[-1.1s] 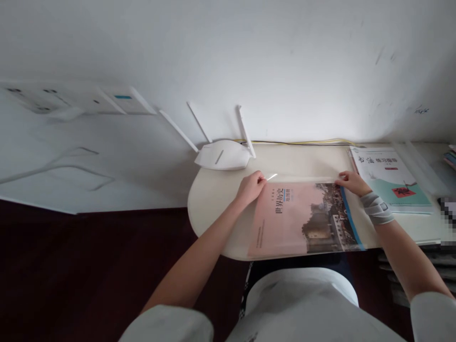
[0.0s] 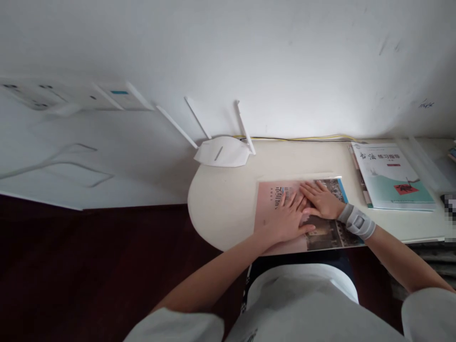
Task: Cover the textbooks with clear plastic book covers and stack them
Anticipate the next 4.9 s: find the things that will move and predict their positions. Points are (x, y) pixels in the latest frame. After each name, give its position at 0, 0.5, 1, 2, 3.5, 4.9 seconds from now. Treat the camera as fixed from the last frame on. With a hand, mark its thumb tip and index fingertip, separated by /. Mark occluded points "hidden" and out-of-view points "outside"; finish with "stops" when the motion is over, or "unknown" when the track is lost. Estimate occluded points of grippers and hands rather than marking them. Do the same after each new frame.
left hand: (316, 228)/(312, 201) (259, 184)/(259, 184) (258, 177)/(256, 170) (268, 180)/(262, 188) (284, 181)/(284, 184) (291, 177)/(287, 179)
right hand: (304, 212)/(300, 189) (334, 184)/(339, 176) (344, 169)/(345, 163) (328, 179)/(329, 181) (314, 179)/(315, 180) (304, 174)/(314, 182)

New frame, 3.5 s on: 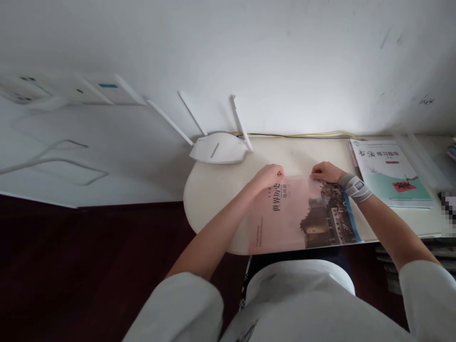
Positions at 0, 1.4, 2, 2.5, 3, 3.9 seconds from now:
pink textbook in clear cover: (302, 212) (311, 209) (309, 208) (308, 191) (306, 199) (304, 199)
left hand: (282, 178)/(282, 182) (289, 174)/(285, 176) (306, 239)/(310, 220) (304, 225)/(312, 212) (313, 227)/(310, 200) (274, 186)/(270, 173)
right hand: (312, 177)/(314, 178) (302, 172)/(312, 180) (303, 170)/(312, 177) (309, 158)/(316, 166) (304, 168)/(307, 166) (320, 193)/(322, 177)

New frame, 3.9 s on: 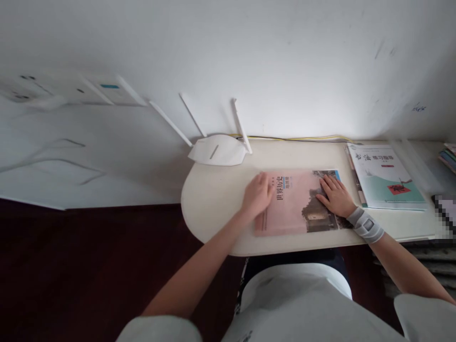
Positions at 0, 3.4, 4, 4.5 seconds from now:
pink textbook in clear cover: (302, 200) (391, 173) stops
clear plastic book cover: hidden hidden (303, 188) (302, 199)
left hand: (273, 187)/(268, 175) (372, 174)/(362, 162) (277, 191)/(274, 172) (320, 249)/(321, 229)

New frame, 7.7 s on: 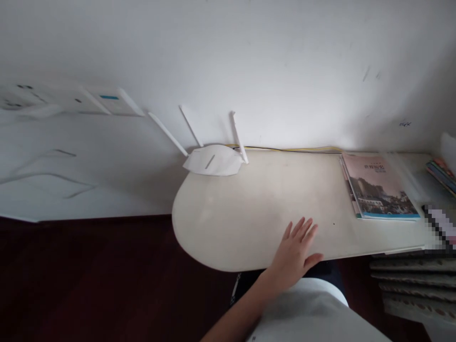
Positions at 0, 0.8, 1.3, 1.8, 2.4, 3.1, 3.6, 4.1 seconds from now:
white workbook: hidden (242, 204) (245, 206) (245, 211) (245, 208) (246, 209) (246, 206) (271, 205)
left hand: (321, 256)/(319, 227) (226, 193)/(223, 177) (230, 195)/(228, 181) (224, 199)/(223, 187) (225, 198)/(223, 190) (222, 198)/(222, 196) (219, 193)/(226, 182) (297, 234)/(313, 214)

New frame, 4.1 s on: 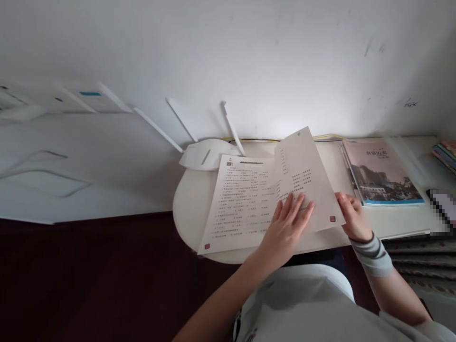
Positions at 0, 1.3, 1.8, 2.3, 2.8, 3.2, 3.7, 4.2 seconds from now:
white workbook: (269, 198) (271, 196) (272, 197) (281, 199) (281, 201) (283, 203) (280, 204) (279, 205)
left hand: (298, 225)/(313, 205) (303, 225)/(316, 212) (313, 227)/(318, 216) (323, 230)/(326, 217) (330, 247)/(324, 223) (320, 173)/(317, 158) (315, 176)/(310, 167) (316, 175)/(313, 171)
right hand: (336, 197)/(325, 209) (319, 210)/(320, 203) (331, 214)/(328, 201) (332, 213)/(333, 198) (325, 212)/(324, 197) (323, 210)/(320, 197) (323, 189)/(319, 181) (318, 181)/(317, 173)

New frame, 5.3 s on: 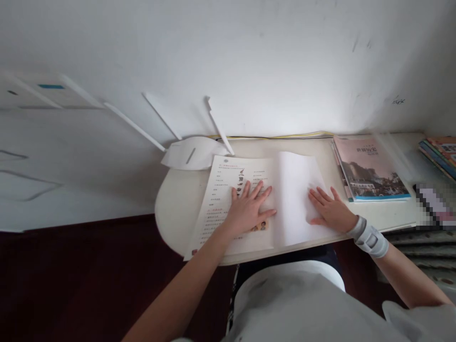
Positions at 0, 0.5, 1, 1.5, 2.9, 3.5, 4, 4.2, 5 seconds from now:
right hand: (309, 221)/(307, 197) (295, 222)/(294, 194) (297, 222)/(297, 194) (302, 222)/(301, 194) (317, 236)/(308, 231) (327, 238)/(315, 232) (292, 196)/(293, 173) (294, 196)/(295, 174) (292, 196)/(301, 173)

